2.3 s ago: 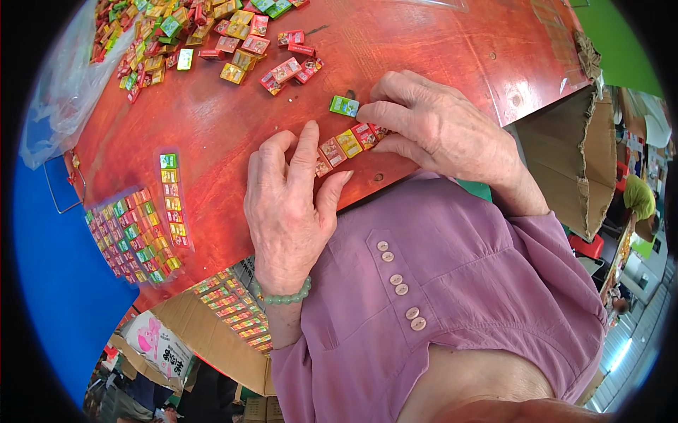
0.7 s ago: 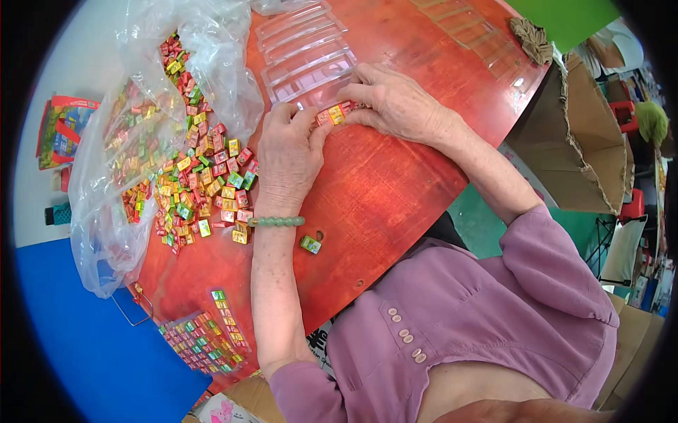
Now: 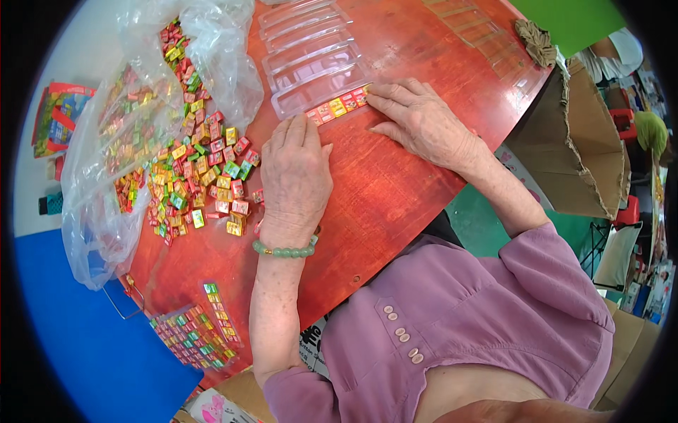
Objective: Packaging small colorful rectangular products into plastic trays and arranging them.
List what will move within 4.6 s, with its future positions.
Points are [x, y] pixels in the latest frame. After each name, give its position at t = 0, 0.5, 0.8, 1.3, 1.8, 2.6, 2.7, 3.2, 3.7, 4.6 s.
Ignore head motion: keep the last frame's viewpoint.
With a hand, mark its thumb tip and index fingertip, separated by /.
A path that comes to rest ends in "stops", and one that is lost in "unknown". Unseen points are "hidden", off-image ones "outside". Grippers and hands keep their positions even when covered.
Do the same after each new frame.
row of red and yellow candy boxes: [337, 107] [379, 176] [397, 193] [259, 282] [211, 307] [204, 291] [206, 294] hidden hidden [218, 324]
clear plastic tray: [337, 107] [380, 176] [399, 194] [266, 275] [213, 303] [206, 290] [209, 293] hidden hidden [218, 324]
green candy box: [307, 236] [307, 236] [307, 236] [304, 230] [311, 226] [320, 223] [322, 221] [315, 230] [322, 233] [322, 233]
left hand: [326, 147]/[311, 122] [375, 205]/[361, 170] [381, 218]/[369, 188] [281, 301]/[253, 281] [235, 320]/[215, 315] [230, 289]/[204, 283] [231, 290]/[206, 284] [238, 310]/[209, 285] [229, 313]/[200, 288] [306, 252]/[292, 234]
right hand: [378, 131]/[369, 96] [426, 171]/[416, 152] [436, 180]/[426, 171] [333, 242]/[307, 238] [339, 251]/[319, 244] [346, 250]/[330, 243] [346, 248]/[330, 241] [329, 237]/[310, 228] [256, 203]/[239, 196] [327, 204]/[314, 195]

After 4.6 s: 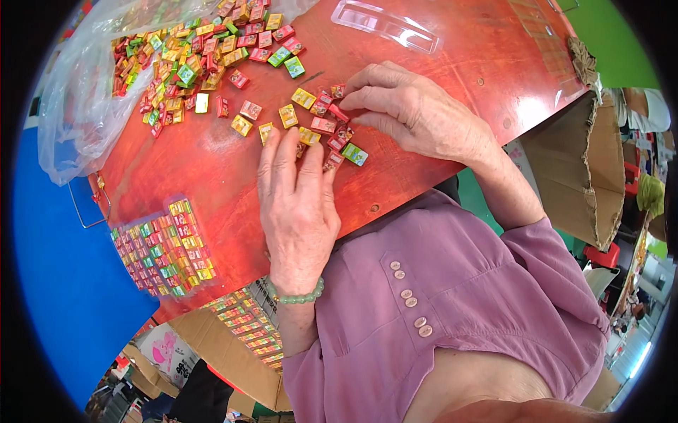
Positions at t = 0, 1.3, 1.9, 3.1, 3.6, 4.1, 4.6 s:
green candy box: [355, 154] [355, 154] [355, 154] [361, 157] [362, 145] [356, 144] [393, 38]
row of red, yellow and green candy boxes: hidden hidden hidden [340, 156] [343, 154] [346, 150] [382, 39]
left hand: [322, 169]/[312, 144] [296, 176]/[273, 161] [303, 158]/[284, 130] [330, 177]/[317, 137] [341, 170]/[332, 144] [337, 169]/[331, 140] [363, 46]/[365, 26]
right hand: [363, 119]/[351, 106] [375, 121]/[352, 99] [355, 123]/[331, 102] [383, 168]/[359, 132] [374, 160]/[366, 132] [370, 160]/[364, 129] [395, 52]/[399, 30]

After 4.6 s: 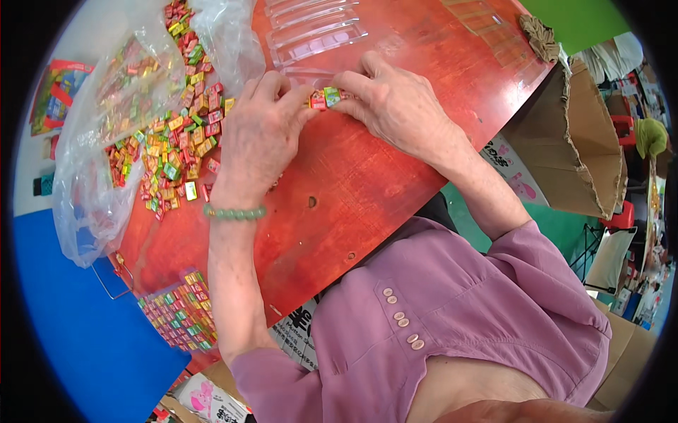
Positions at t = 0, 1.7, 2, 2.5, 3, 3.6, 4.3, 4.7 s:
green candy box: [332, 96] [335, 83] [336, 82] [336, 83] [336, 84] [344, 84] stops
row of red, yellow and green candy boxes: [324, 98] [330, 79] [330, 79] [328, 79] [327, 80] [333, 78] stops
clear plastic tray: [316, 79] [329, 83] [329, 81] [329, 82] [327, 83] [332, 81] stops
left hand: [309, 111]/[305, 91] [281, 93]/[285, 72] [284, 94]/[287, 73] [285, 96]/[286, 75] [285, 94]/[288, 72] [292, 89]/[292, 77] [290, 83]/[301, 67] [319, 92]/[306, 59]
right hand: [339, 106]/[337, 83] [368, 98]/[371, 83] [368, 97]/[368, 80] [372, 99]/[373, 70] [379, 85]/[379, 72] [373, 92]/[368, 78] stops

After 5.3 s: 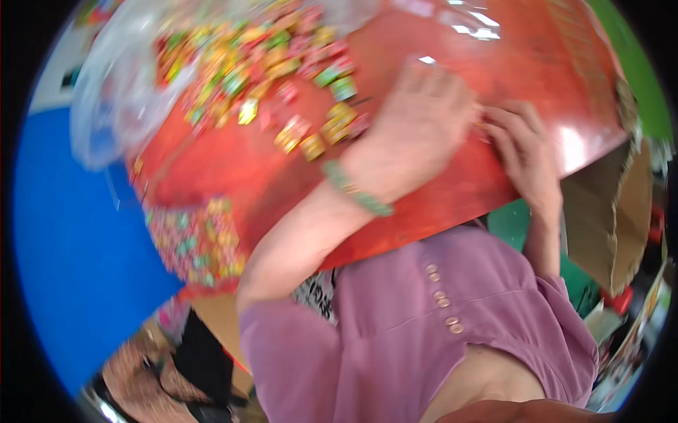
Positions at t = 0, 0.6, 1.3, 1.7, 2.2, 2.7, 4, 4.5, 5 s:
row of red, yellow and green candy boxes: [439, 124] [425, 197] [221, 231] [213, 224] [219, 243] stops
clear plastic tray: [439, 126] [426, 200] [221, 231] [213, 224] [219, 243] stops
row of yellow and red candy boxes: hidden hidden hidden hidden hidden [336, 176] [349, 189] [346, 199] [354, 194]
pink candy box: [296, 129] [296, 129] [296, 129] [296, 129] [296, 129] [318, 146] [313, 153] stops
left hand: [454, 131]/[465, 98] [419, 213]/[406, 182] [240, 237]/[212, 227] [237, 232]/[215, 223] [294, 168]/[276, 130] [325, 192]/[320, 150] [343, 202]/[331, 177] [343, 211]/[331, 186] [377, 199]/[355, 174]
right hand: [496, 128]/[491, 112] [464, 164]/[456, 150] [434, 170]/[426, 155] [434, 171]/[425, 156] [375, 131]/[362, 113] [372, 151]/[361, 136] [370, 197]/[353, 172] [365, 205]/[354, 183] [374, 160]/[363, 140]

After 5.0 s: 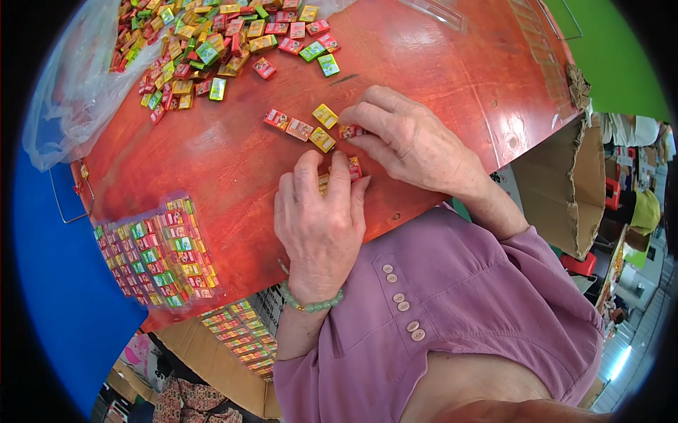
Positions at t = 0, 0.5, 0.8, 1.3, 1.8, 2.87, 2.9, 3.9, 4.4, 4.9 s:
row of yellow and red candy boxes: [337, 177] [313, 178] [304, 180] [301, 184] [319, 174] [322, 170] [325, 169] [345, 164] [434, 12] [429, 5]
left hand: [361, 181]/[339, 155] [334, 179]/[311, 162] [323, 183]/[299, 164] [317, 204]/[290, 156] [312, 196]/[301, 164] [319, 194]/[302, 156] [321, 192]/[304, 156] [327, 181]/[320, 153] [402, 19]/[409, 2] [403, 8]/outside
right hand: [358, 139]/[347, 119] [346, 128]/[330, 92] [342, 143]/[314, 110] [334, 149]/[315, 125] [349, 184]/[334, 152] [362, 116]/[354, 98] [369, 122]/[361, 101] [359, 174]/[350, 149] [429, 32]/[432, 13] [424, 23]/[432, 9]

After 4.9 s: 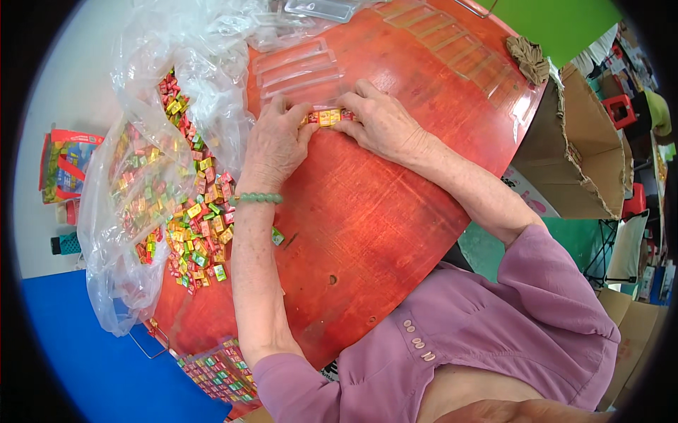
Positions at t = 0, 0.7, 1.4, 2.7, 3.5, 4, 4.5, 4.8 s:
row of yellow and red candy boxes: [326, 117] [312, 119] [349, 147] [271, 351] [273, 360] stops
clear plastic tray: [318, 104] [310, 120] [349, 148] [270, 352] [273, 360] stops
green candy box: hidden hidden hidden [221, 268] [278, 263] [289, 273] [299, 282] [304, 284]
left hand: [314, 127]/[311, 110] [309, 146]/[299, 120] [333, 167]/[326, 149] [293, 345]/[273, 339] [298, 311]/[270, 296] [294, 281]/[278, 257] [308, 284]/[286, 278] [311, 273]/[289, 262]
right hand: [339, 127]/[339, 106] [353, 158]/[347, 109] [383, 167]/[373, 131] [262, 283]/[240, 273] [317, 276]/[284, 255] [326, 208]/[301, 207] [344, 214]/[322, 207] [339, 232]/[314, 218]

